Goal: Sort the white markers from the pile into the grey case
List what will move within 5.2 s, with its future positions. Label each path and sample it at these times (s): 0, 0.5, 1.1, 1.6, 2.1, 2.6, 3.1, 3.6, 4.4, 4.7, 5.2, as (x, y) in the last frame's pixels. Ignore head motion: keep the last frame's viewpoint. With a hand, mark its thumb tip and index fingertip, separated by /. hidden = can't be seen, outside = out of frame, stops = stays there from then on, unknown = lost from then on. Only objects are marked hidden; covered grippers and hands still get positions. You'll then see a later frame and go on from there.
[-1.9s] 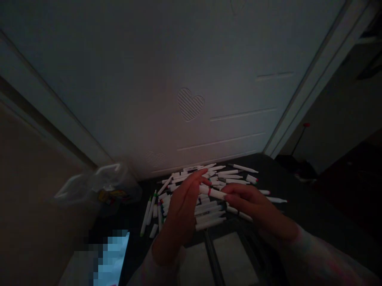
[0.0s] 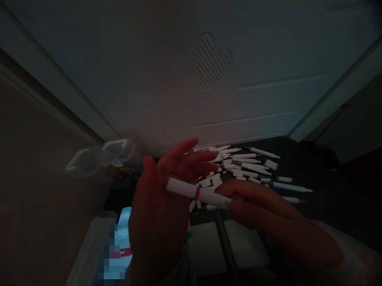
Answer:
white marker with pink band: (202, 195) (204, 181) (210, 168) (271, 194) (285, 211) (281, 217) (260, 183) (269, 199) (267, 199) (251, 190) (253, 180)
white cap of pink marker: (181, 188) (186, 166) (198, 142) (292, 191) (305, 209) (287, 182) (271, 158) (277, 157) (260, 159) (242, 153) (245, 159)
left hand: (150, 155)/(198, 144) (150, 151)/(212, 148) (217, 163)/(224, 168) (267, 204)/(265, 191) (262, 218)/(261, 205) (259, 225)/(256, 221) (264, 192)/(271, 203) (268, 198)/(288, 212) (275, 208)/(275, 204) (264, 199)/(259, 182) (271, 209)/(263, 194)
right hand: (228, 207)/(213, 209) (227, 202)/(208, 201) (253, 169)/(237, 172) (363, 123)/(291, 151) (319, 157)/(251, 187) (283, 171)/(252, 196) (290, 148)/(276, 143) (279, 153)/(268, 145) (270, 166)/(259, 147) (276, 193)/(263, 142) (281, 221)/(264, 195)

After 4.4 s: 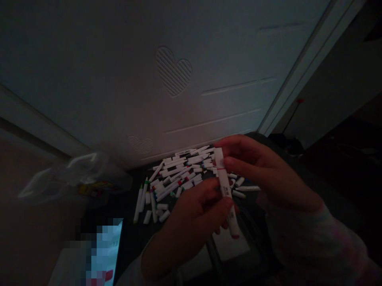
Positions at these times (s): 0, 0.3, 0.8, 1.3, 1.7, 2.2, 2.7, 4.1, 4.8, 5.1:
white marker with pink band: (226, 192) (215, 187) (215, 181) (245, 202) (263, 208) (241, 222) (237, 216) (235, 215) (242, 234) (242, 234)
white cap of pink marker: (219, 157) (206, 154) (207, 157) (240, 178) (260, 183) (230, 203) (231, 203) stops
left hand: (234, 199)/(236, 196) (224, 193)/(223, 178) (229, 201)/(225, 188) (256, 227)/(250, 218) (235, 229)/(230, 208) (234, 250)/(227, 225) (232, 249)/(228, 228) (233, 252)/(229, 228) (142, 198)/(142, 196) (144, 200)/(144, 200)
right hand: (224, 162)/(216, 147) (230, 186)/(216, 143) (236, 210)/(226, 189) (249, 236)/(248, 226) (261, 239)/(253, 210) (252, 244)/(238, 217) (249, 241)/(237, 218) (249, 237)/(235, 219) (231, 162)/(227, 160) (221, 171)/(217, 167)

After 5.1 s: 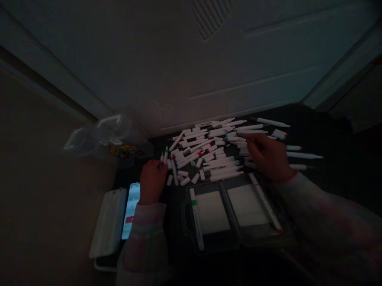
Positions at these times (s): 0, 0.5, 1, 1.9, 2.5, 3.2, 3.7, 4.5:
uncapped white marker with green band: (165, 157) (167, 158) (164, 156) (210, 173) (244, 179) (241, 180) (247, 165) (233, 186)
white marker cap with green end: hidden hidden hidden hidden hidden hidden (207, 175) (216, 190)
left hand: (165, 165)/(164, 166) (168, 167)/(165, 169) (168, 162)/(165, 167) (195, 169)/(199, 170) (185, 166)/(185, 163) (194, 168)/(195, 165) (206, 179)/(192, 159) (226, 196)/(211, 172)
right hand: (249, 143)/(243, 139) (249, 146)/(244, 142) (248, 147)/(242, 143) (245, 150)/(237, 146) (242, 168)/(234, 166) (247, 181)/(238, 180) (239, 169)/(230, 170) (225, 197)/(226, 197)

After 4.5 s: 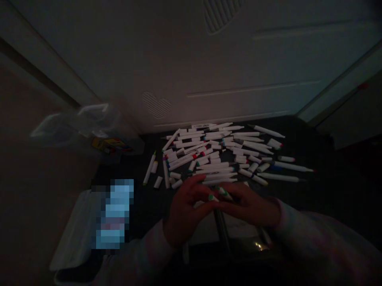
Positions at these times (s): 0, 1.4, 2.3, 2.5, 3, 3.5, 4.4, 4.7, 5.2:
uncapped white marker with green band: (227, 195) (226, 179) (228, 176) (227, 174) (262, 153) (261, 150) (259, 158) stops
white marker cap with green end: (208, 198) (179, 168) (180, 168) (181, 166) hidden hidden hidden hidden hidden
left hand: (219, 205)/(205, 178) (183, 169)/(183, 164) (184, 169)/(184, 164) (184, 171)/(182, 164) (217, 143)/(212, 141) (217, 142)/(215, 144) (222, 148)/(222, 148) (216, 148)/(215, 140) (168, 167)/(167, 164)
right hand: (217, 207)/(218, 206) (219, 184)/(213, 187) (222, 179)/(218, 186) (222, 177)/(220, 184) (253, 150)/(248, 155) (253, 147)/(250, 153) (258, 146)/(253, 148) (256, 149)/(256, 152) (254, 148)/(254, 153)

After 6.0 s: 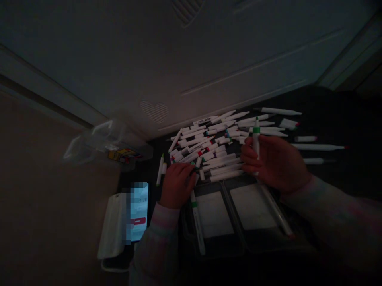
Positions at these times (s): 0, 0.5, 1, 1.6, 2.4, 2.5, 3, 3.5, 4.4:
white marker cap with dark end: hidden hidden (168, 183) (168, 183) (168, 183) (168, 183) hidden hidden (158, 173)
left hand: (195, 174)/(196, 167) (205, 174)/(199, 175) (206, 174)/(203, 171) (197, 172)/(196, 166) (195, 172)/(193, 168) (203, 176)/(201, 171) (187, 172)/(189, 166) (169, 179)/(171, 173) (156, 171)/(160, 166)

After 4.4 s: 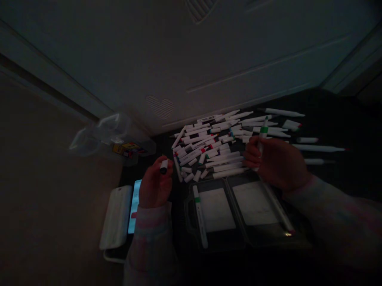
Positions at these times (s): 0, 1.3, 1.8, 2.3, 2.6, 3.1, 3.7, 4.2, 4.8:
uncapped white marker with green band: (261, 144) (262, 144) (262, 144) (264, 144) (264, 144) (304, 119) (355, 103) (262, 140) (257, 143)
white marker cap with dark end: (164, 167) (180, 162) hidden hidden hidden hidden hidden hidden hidden
left hand: (161, 165)/(165, 160) (183, 165)/(181, 158) (175, 163)/(176, 156) (194, 169)/(192, 156) (204, 173)/(203, 160) (202, 172)/(199, 160) (199, 169)/(199, 160) (197, 168)/(198, 160) (196, 168)/(197, 161)
right hand: (256, 140)/(258, 144) (257, 140)/(256, 142) (258, 140)/(257, 143) (259, 140)/(258, 142) (260, 139)/(258, 143) (296, 117)/(297, 123) (344, 94)/(350, 103) (257, 140)/(258, 146) (255, 145)/(254, 147)

